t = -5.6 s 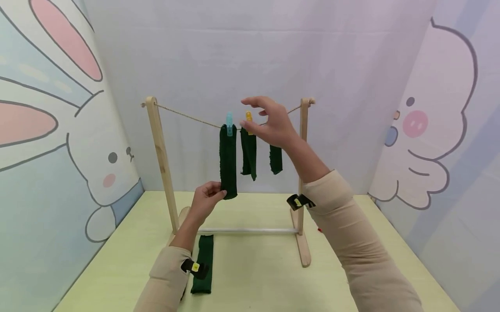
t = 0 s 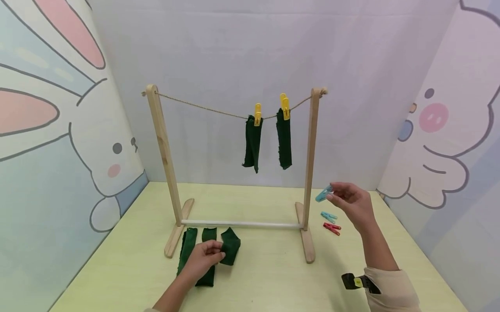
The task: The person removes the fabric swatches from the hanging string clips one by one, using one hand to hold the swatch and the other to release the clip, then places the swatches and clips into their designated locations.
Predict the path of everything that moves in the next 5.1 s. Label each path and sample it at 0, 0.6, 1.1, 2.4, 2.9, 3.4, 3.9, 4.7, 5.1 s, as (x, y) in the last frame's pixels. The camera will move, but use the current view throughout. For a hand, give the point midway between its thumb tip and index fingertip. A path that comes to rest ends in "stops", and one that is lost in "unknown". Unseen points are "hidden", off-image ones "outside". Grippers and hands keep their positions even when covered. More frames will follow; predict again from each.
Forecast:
dark green fabric swatch: (230, 245) (230, 251) (233, 258) (230, 260) stops
light blue clothespin: (324, 193) (332, 206) (337, 216) (344, 237) (343, 240) stops
left hand: (224, 254) (219, 267) (223, 278) (221, 288) (222, 281) (232, 265) (241, 252) (240, 222) (236, 208)
right hand: (333, 194) (341, 207) (347, 218) (354, 240) (354, 244) (354, 244) (354, 243) (349, 212) (345, 199)

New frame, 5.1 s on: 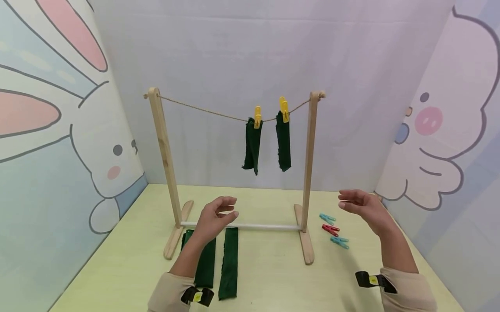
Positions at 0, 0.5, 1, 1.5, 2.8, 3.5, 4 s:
left hand: (236, 209) (236, 194) (235, 181) (240, 170) (254, 163) (251, 167) (246, 171)
right hand: (343, 201) (342, 185) (333, 173) (321, 165) (302, 134) (285, 120) (265, 115)

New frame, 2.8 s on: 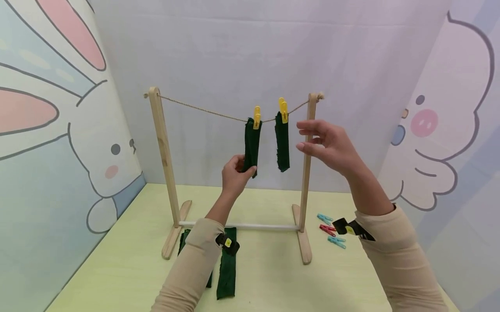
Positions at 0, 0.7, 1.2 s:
left hand: (253, 163) (250, 167) (246, 171)
right hand: (301, 135) (284, 121) (264, 116)

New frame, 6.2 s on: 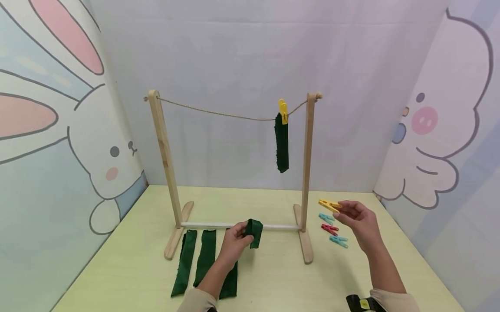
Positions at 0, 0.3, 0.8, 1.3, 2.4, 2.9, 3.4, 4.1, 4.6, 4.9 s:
dark green fabric swatch: (255, 232) (257, 235) (255, 245) (255, 251) (252, 258) stops
yellow clothespin: (330, 205) (332, 216) (342, 226) (345, 241) (346, 250) (345, 252) stops
left hand: (253, 233) (255, 236) (252, 248) (254, 261) (249, 274) (250, 275) (249, 260) (253, 232) (255, 217) (257, 207)
right hand: (339, 212) (342, 222) (352, 232) (355, 246) (357, 257) (358, 256) (362, 240) (358, 210) (351, 192) (343, 180)

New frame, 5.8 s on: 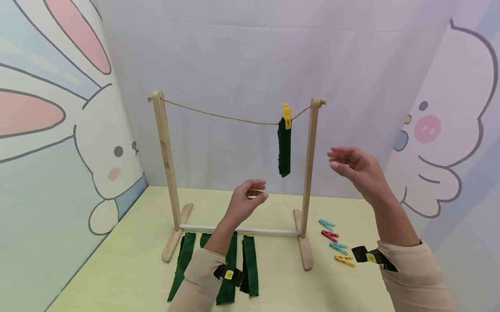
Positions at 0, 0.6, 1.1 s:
left hand: (266, 190) (276, 172) (282, 162)
right hand: (335, 159) (324, 138) (315, 126)

